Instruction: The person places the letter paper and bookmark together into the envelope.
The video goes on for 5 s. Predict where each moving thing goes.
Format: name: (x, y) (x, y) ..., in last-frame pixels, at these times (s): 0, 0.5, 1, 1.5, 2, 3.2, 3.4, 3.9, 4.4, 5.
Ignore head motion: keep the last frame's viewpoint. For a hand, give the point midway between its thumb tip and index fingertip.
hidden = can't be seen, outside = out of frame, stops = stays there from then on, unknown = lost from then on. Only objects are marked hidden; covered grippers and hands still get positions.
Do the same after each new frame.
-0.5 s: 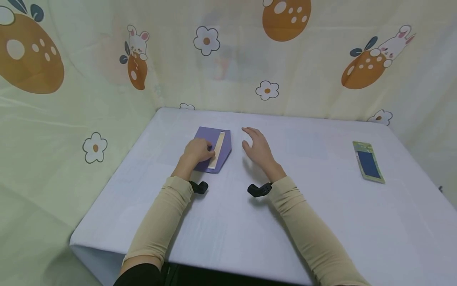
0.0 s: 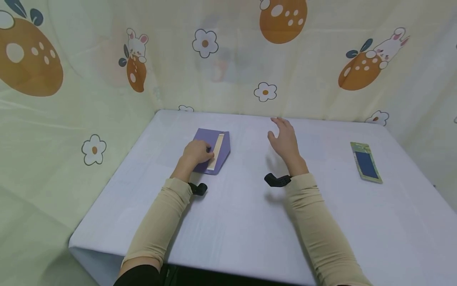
blue bookmark in green packaging: (366, 162) (366, 162) (366, 162) (365, 162) (367, 162) (368, 161) (367, 160) (367, 162) (371, 159) (363, 151)
right hand: (277, 125) (315, 118) (342, 127) (347, 150) (353, 164) (371, 167) (374, 166) (378, 165) (384, 161) (375, 152)

